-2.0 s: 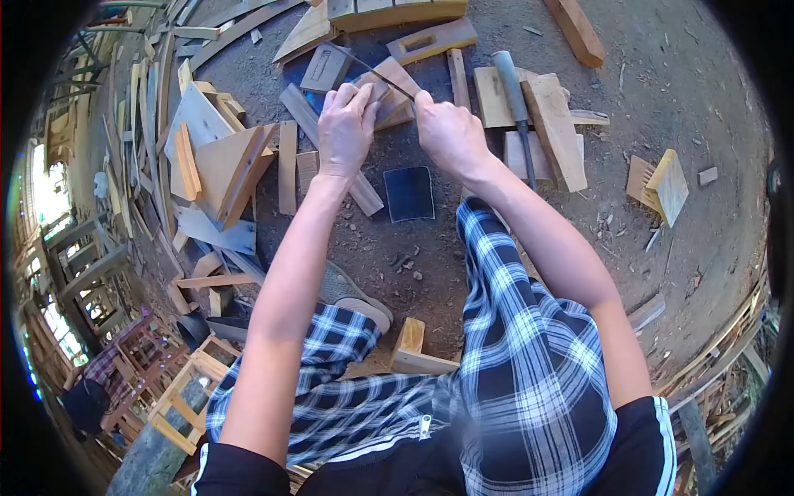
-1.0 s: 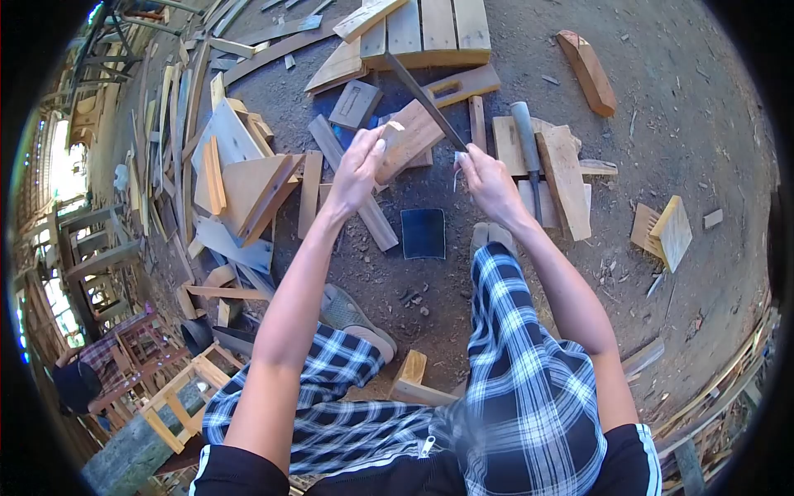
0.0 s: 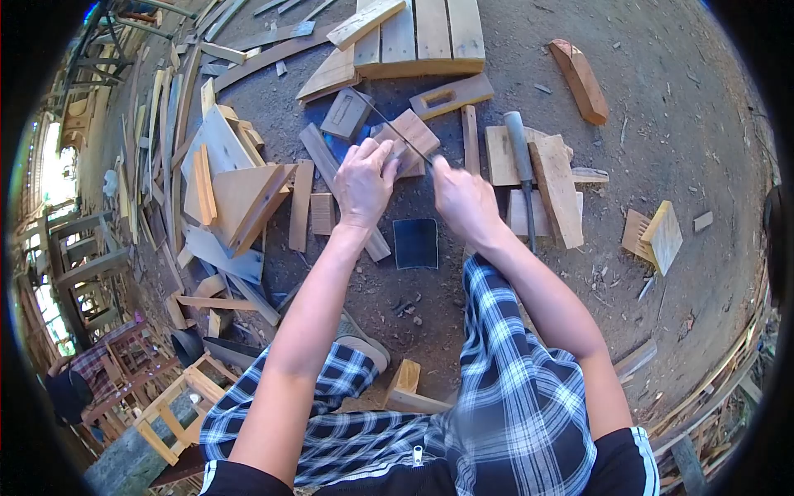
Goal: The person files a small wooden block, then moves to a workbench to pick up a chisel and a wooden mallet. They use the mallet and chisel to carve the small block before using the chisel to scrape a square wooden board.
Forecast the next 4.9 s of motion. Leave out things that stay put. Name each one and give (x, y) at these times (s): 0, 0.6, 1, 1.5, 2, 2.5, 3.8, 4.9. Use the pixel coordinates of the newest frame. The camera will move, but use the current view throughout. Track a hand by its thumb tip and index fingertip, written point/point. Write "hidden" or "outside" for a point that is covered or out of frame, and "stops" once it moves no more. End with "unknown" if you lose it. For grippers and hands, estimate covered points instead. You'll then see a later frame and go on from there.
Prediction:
blue metal file blade with wrapped handle: (403, 139) (398, 131) (399, 133) (402, 133) (402, 133) (408, 132) (423, 118) (400, 136)

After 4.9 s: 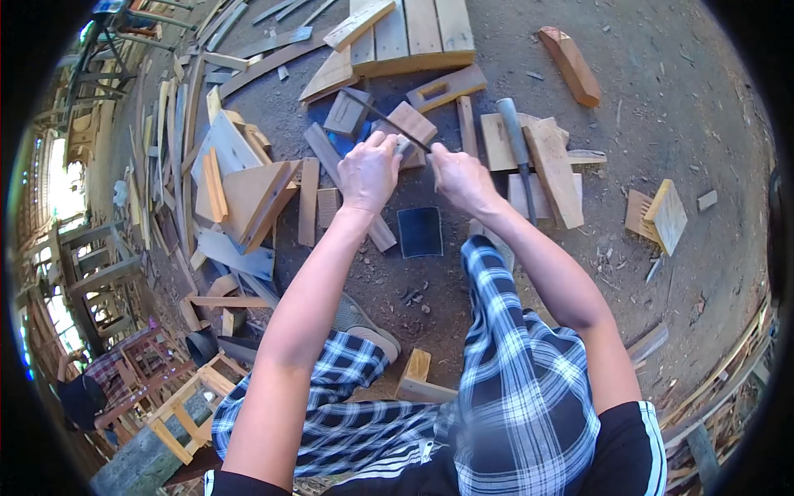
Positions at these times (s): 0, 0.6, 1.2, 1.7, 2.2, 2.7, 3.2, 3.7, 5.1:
small narrow wooden block: (401, 146) (400, 145) (399, 147) (400, 145) (400, 145) (400, 145) (402, 144) (379, 175) (391, 152)
left hand: (396, 157)/(394, 143) (397, 158)/(395, 143) (393, 160)/(392, 145) (395, 157)/(393, 143) (397, 152)/(396, 141) (396, 157)/(395, 140) (400, 154)/(397, 137) (368, 158)/(392, 149) (394, 160)/(386, 145)

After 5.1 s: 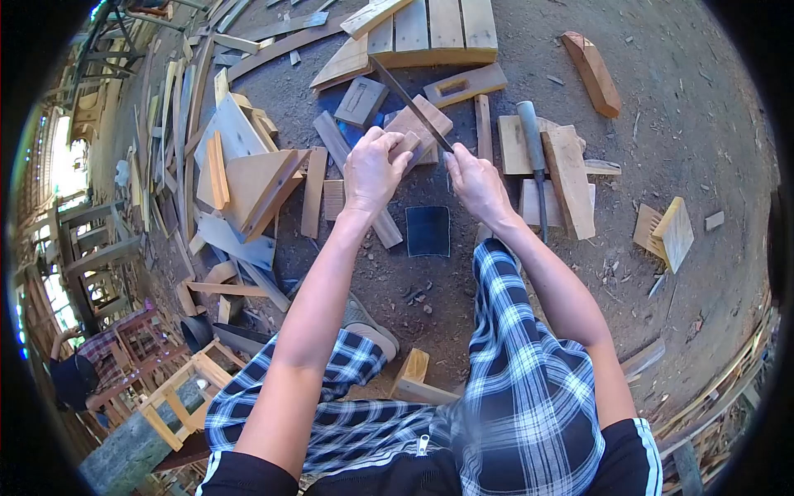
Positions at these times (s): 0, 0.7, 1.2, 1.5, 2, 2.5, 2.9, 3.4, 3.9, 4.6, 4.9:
blue metal file blade with wrapped handle: (422, 117) (405, 123) (410, 125) (412, 116) (429, 119) (423, 121) (422, 113) (418, 109) (426, 130) (414, 135) (408, 129)
left hand: (407, 156)/(400, 140) (407, 156)/(402, 138) (409, 156)/(405, 139) (409, 155)/(406, 137) (411, 150)/(408, 127) (413, 156)/(410, 120) (405, 154)/(409, 134) (413, 162)/(399, 128) (407, 158)/(400, 128) (408, 162)/(403, 145) (409, 161)/(403, 144)
right hand: (449, 156)/(456, 160) (439, 160)/(445, 161) (441, 157)/(449, 163) (444, 154)/(451, 159) (457, 157)/(465, 164) (452, 161)/(460, 168) (449, 158)/(457, 167) (451, 155)/(452, 156) (457, 171)/(459, 170) (441, 174)/(449, 174) (444, 169)/(446, 166)

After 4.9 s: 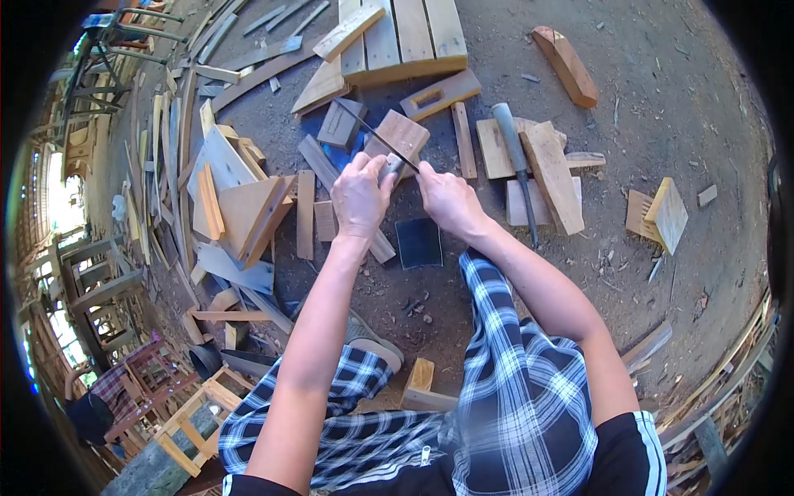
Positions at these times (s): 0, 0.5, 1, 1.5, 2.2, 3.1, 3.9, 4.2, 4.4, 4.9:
blue metal file blade with wrapped handle: (387, 145) (387, 146) (395, 136) (387, 146) (397, 133) (448, 124) (453, 124) (463, 138) stops
small narrow wooden block: (391, 166) (391, 167) (391, 167) (391, 167) (386, 171) (373, 200) (358, 174) (354, 168) (335, 211) (327, 189)
thick rectangular wooden block: (398, 140) (398, 140) (398, 140) (398, 140) (398, 140) (398, 140) (397, 138) (385, 143) (350, 158) (357, 177)
left hand: (391, 176)/(383, 161) (390, 175)/(385, 157) (388, 178)/(383, 160) (390, 177)/(386, 163) (381, 181)/(377, 159) (375, 187)/(354, 154) (401, 156)/(365, 127) (384, 141)/(370, 143) (317, 146)/(356, 149) (361, 194)/(327, 159)
right hand: (427, 181)/(428, 178) (426, 175)/(432, 177) (426, 169)/(432, 172) (421, 174)/(429, 175) (427, 164)/(432, 168) (472, 167)/(480, 174) (482, 174)/(485, 142) (433, 190)/(429, 158) (404, 172)/(388, 122) (380, 197)/(387, 151)

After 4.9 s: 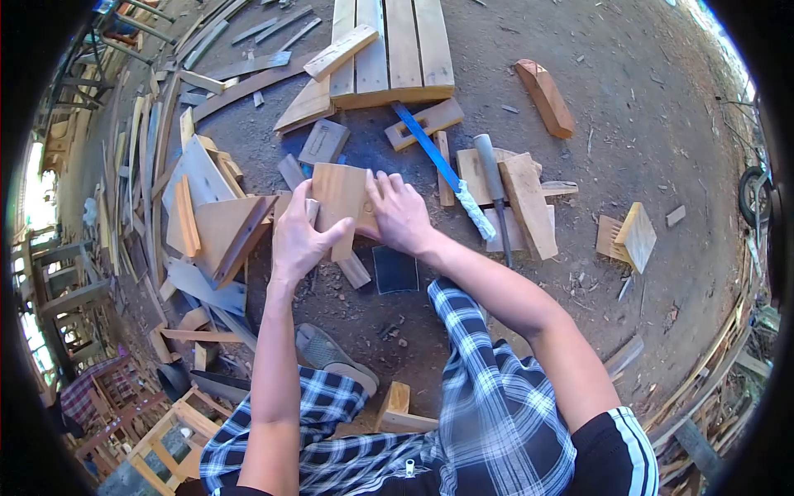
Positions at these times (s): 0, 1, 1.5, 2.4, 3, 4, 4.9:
small narrow wooden block: (311, 212) (320, 269) (345, 257) (356, 224) (356, 224) (356, 224) hidden
thick rectangular wooden block: (339, 201) (362, 205) stops
long chisel with grey handle: (496, 196) (487, 156) (507, 219) (497, 191) (497, 191) hidden hidden
left hand: (345, 219)/(311, 181) (341, 266)/(297, 249) (346, 273)/(330, 240) (314, 275)/(308, 224) (274, 232)/(284, 160) (346, 250)/(298, 188) (63, 408)/(67, 321)
right hand: (360, 222)/(370, 176) (484, 169)/(488, 121) (581, 145)/(577, 147) (491, 258)/(474, 243) (565, 184)/(534, 163) (406, 256)/(400, 173) unknown

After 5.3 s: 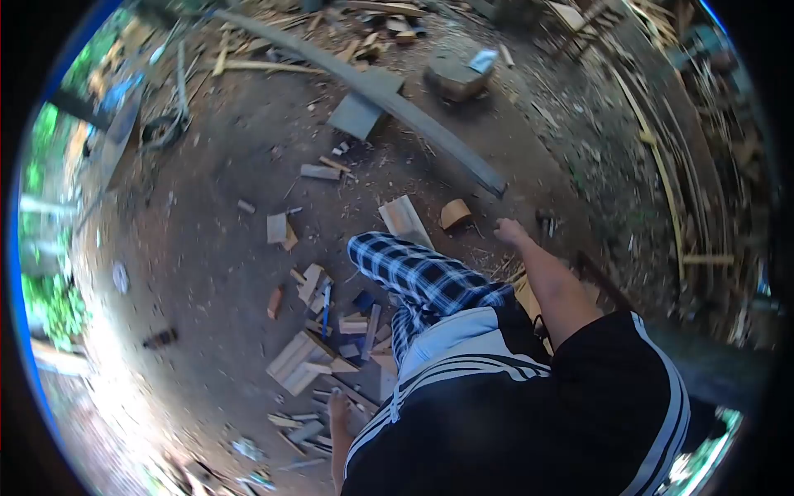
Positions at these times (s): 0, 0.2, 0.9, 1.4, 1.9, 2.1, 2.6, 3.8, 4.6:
left hand: (345, 392)/(341, 384) (280, 327)/(276, 321) (531, 9)/outside unknown
right hand: (494, 233)/(494, 227) (503, 260)/(502, 255) (530, 149)/(529, 148) (542, 207)/(539, 210) (590, 95)/(588, 97) (587, 95)/(586, 99) (598, 87)/(597, 92) outside outside

